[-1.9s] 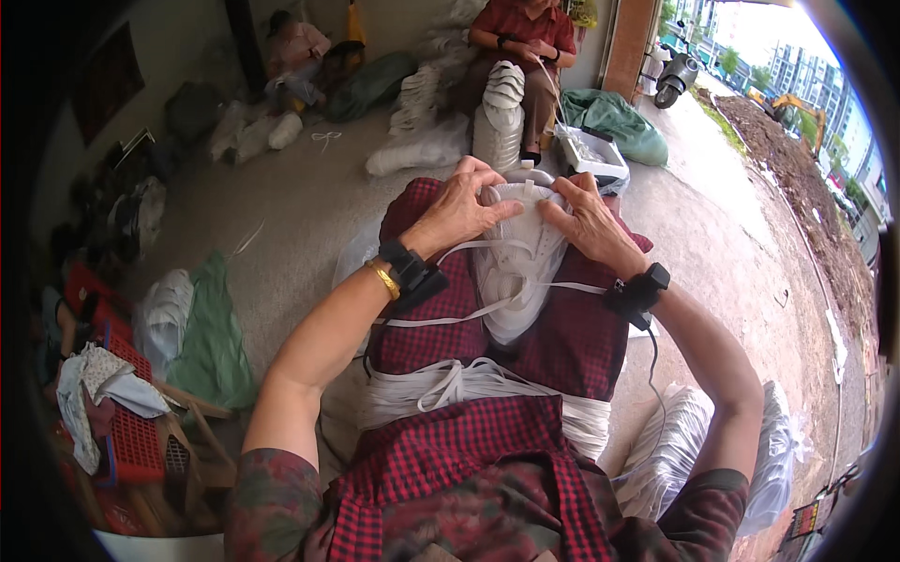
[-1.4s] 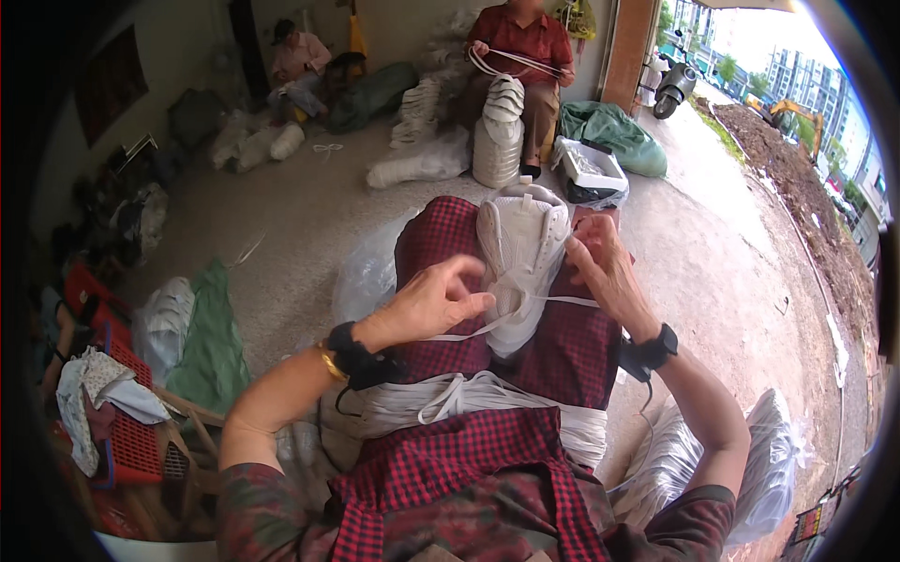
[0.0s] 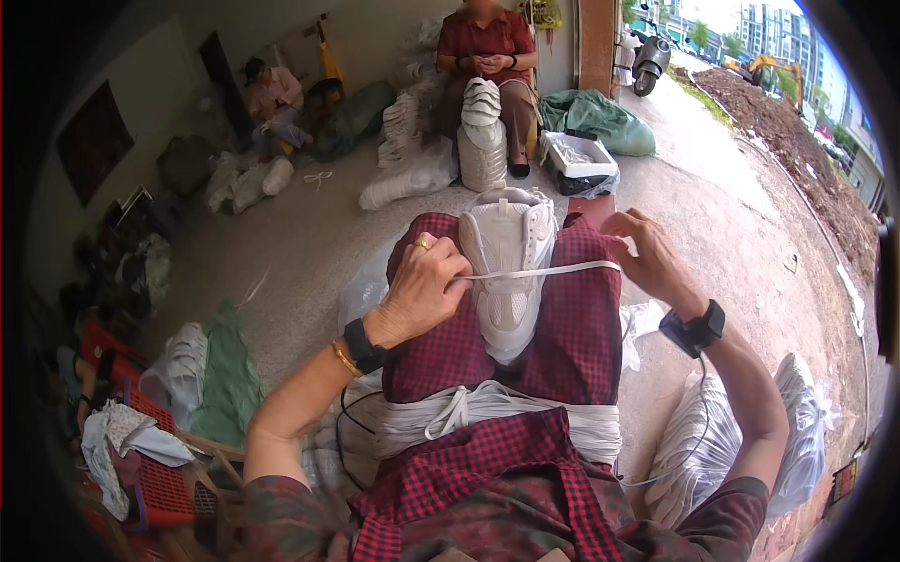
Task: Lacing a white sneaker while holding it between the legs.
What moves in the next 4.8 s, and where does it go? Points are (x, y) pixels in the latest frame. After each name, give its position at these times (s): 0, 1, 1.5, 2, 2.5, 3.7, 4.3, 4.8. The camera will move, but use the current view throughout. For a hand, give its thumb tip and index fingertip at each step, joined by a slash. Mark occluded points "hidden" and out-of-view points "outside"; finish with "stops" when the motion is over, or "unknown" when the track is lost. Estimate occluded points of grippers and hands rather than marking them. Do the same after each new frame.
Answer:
white shoelace: (512, 274) (509, 271) (524, 322) (472, 323) (510, 282) stops
left hand: (464, 277)/(463, 267) (364, 265)/(373, 253) (68, 270)/(67, 249) (57, 325)/(55, 312) (446, 252)/(455, 244) (479, 275)/(482, 272) (481, 279)/(493, 258) (479, 284)/(481, 266)
right hand: (610, 247)/(605, 236) (661, 232)/(661, 229) unknown

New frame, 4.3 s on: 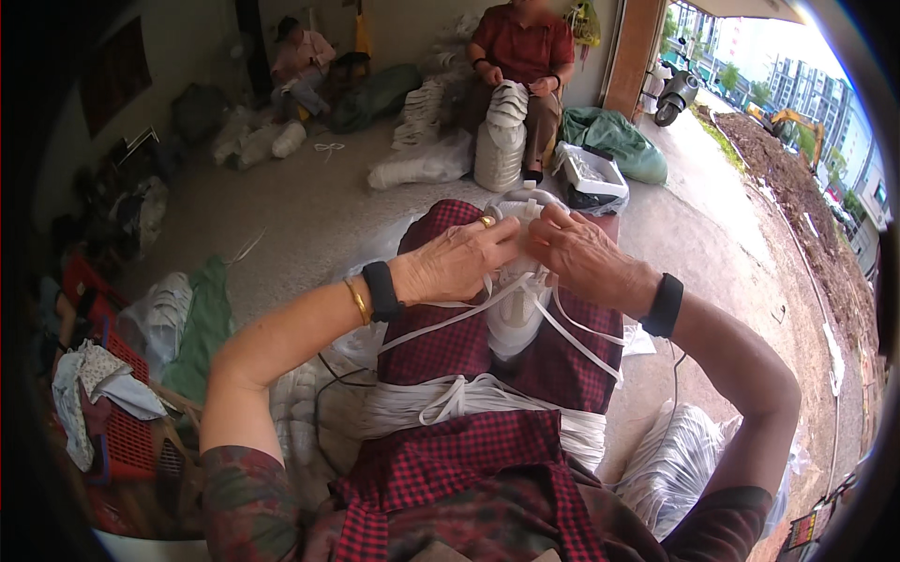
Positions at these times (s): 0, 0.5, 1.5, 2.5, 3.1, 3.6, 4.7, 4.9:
left hand: (490, 273)/(507, 254) (487, 278)/(492, 260) (541, 230)/(539, 239) (508, 186)/(527, 202) (304, 195)/(293, 176) (507, 280)/(488, 276) (489, 278)/(487, 266) (489, 279)/(486, 267)
right hand: (546, 268)/(526, 247) (550, 284)/(546, 268) (532, 257)/(534, 250) (517, 262)/(509, 251) (712, 241)/(711, 238) (554, 270)/(560, 271) (566, 272)/(569, 263) (570, 264)/(570, 260)

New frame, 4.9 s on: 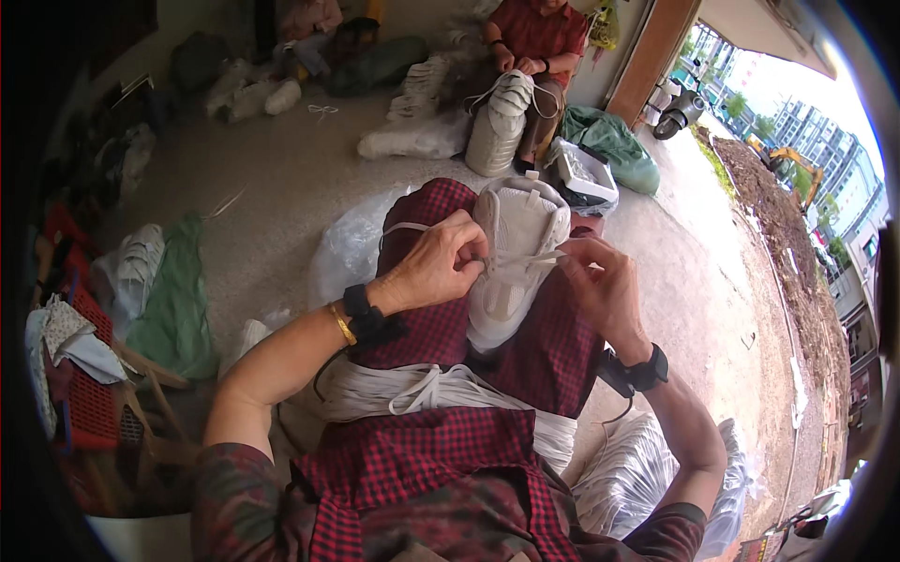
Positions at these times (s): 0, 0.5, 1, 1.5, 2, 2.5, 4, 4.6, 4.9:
left hand: (477, 266)/(476, 254) (477, 248)/(472, 233) (375, 211)/(365, 209) (465, 254)/(478, 235) (482, 256)/(457, 267) (462, 249)/(478, 225) unknown
right hand: (564, 263)/(565, 260) (550, 262)/(575, 277) (541, 272)/(549, 260) (557, 270)/(555, 255) (541, 267)/(539, 253) (569, 270)/(569, 255) (752, 301)/(746, 292) (556, 272)/(557, 263) (542, 268)/(545, 260)

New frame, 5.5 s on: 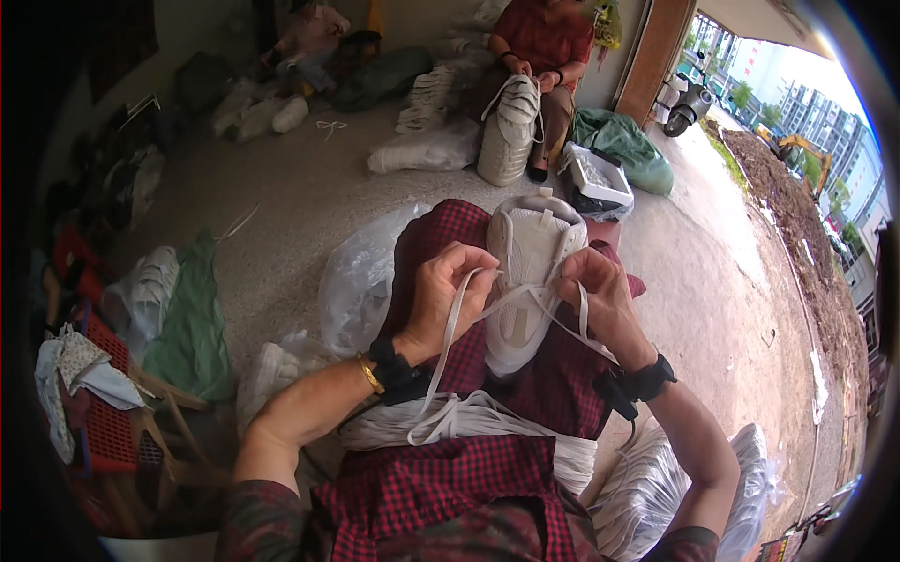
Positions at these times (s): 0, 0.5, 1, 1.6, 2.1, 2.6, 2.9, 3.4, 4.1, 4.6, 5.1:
white shoelace: (526, 289) (527, 289) (522, 292) (526, 296) (535, 298) (530, 291) (536, 273) (531, 279) (541, 275) (530, 274) (530, 273)
left hand: (491, 272)/(492, 264) (495, 271)/(499, 261) (498, 261)/(506, 252) (500, 276)/(498, 273) (556, 257)/(558, 263) (520, 176)/(531, 198) (407, 147)/(423, 155) (390, 216)/(386, 191) (484, 300)/(484, 268) (469, 264)/(476, 243) (438, 229)/(429, 226)
right hand: (558, 286)/(566, 279) (558, 286)/(565, 278) (565, 278)/(563, 269) (555, 280)/(563, 279) (572, 217)/(549, 240) (529, 279)/(524, 253) (636, 214)/(608, 222) (684, 275)/(689, 261) (657, 229)/(655, 248) (560, 341)/(551, 323) (575, 309)/(572, 280)

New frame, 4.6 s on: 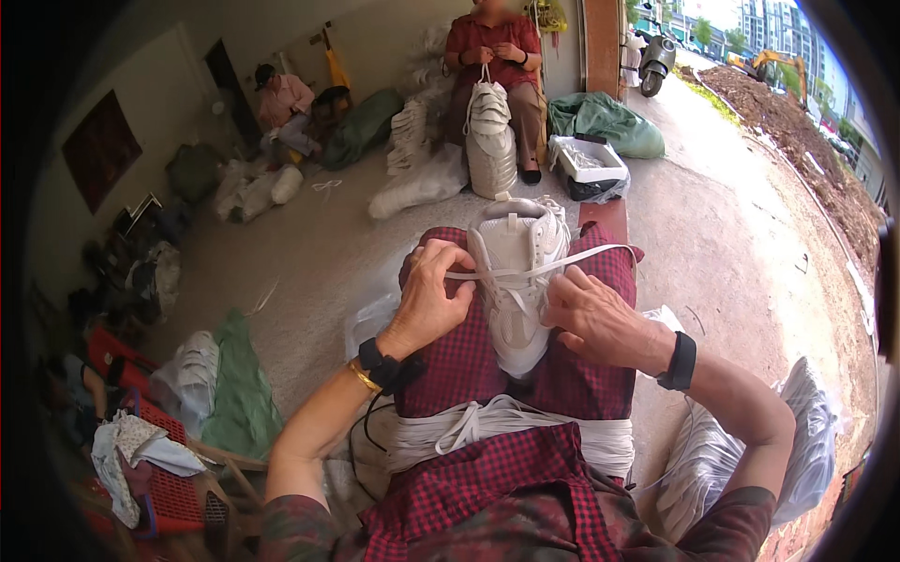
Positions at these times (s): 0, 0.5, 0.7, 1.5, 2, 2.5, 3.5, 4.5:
left hand: (464, 284)/(464, 263) (427, 260)/(419, 260) (357, 250)/(352, 251) (511, 243)/(505, 198) (497, 250)/(497, 231) (500, 244)/(498, 220) (501, 247)/(495, 227) (473, 271)/(466, 252)
right hand: (567, 333)/(552, 318) (572, 299)/(560, 273) (567, 294)/(541, 255) (556, 254)/(552, 237) (558, 257)/(551, 244) unknown

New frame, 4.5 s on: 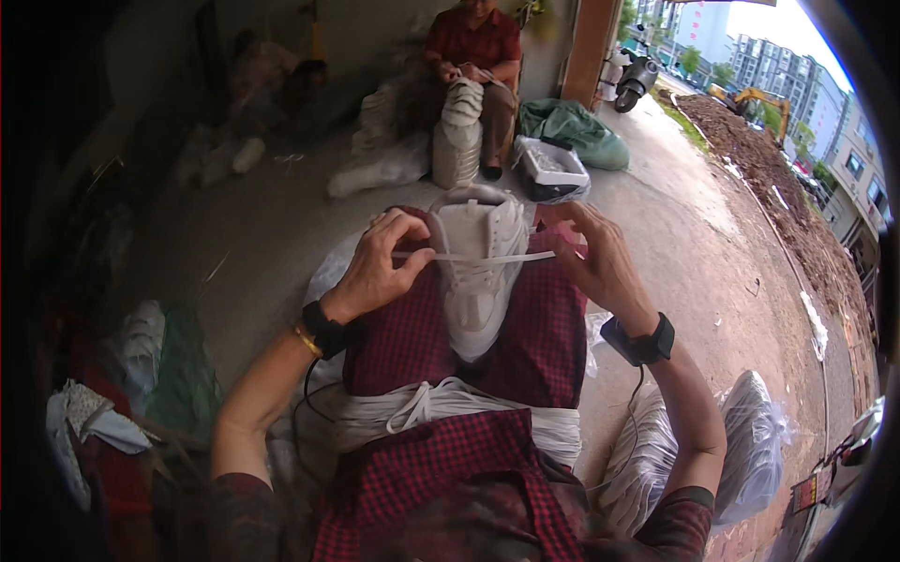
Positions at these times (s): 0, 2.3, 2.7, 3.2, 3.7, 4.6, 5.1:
white sneaker: (478, 271) (478, 271) (478, 271) (472, 274) (450, 284) (454, 276) (455, 278)
white shoelace: (481, 260) (472, 266) (463, 270) (444, 270) (451, 286) (473, 275) (470, 275)
left hand: (427, 253)/(422, 234) (360, 215)/(373, 205) (429, 257)/(434, 247) (401, 259)/(402, 254) (387, 266)/(392, 264) (440, 260)/(441, 250) (438, 267)/(442, 250)
right hand: (556, 241)/(555, 221) (549, 250)/(549, 253) (509, 261)/(506, 255) (477, 252)/(467, 240) (443, 251)/(441, 242) (482, 210)/(490, 231) (480, 259)/(467, 245)

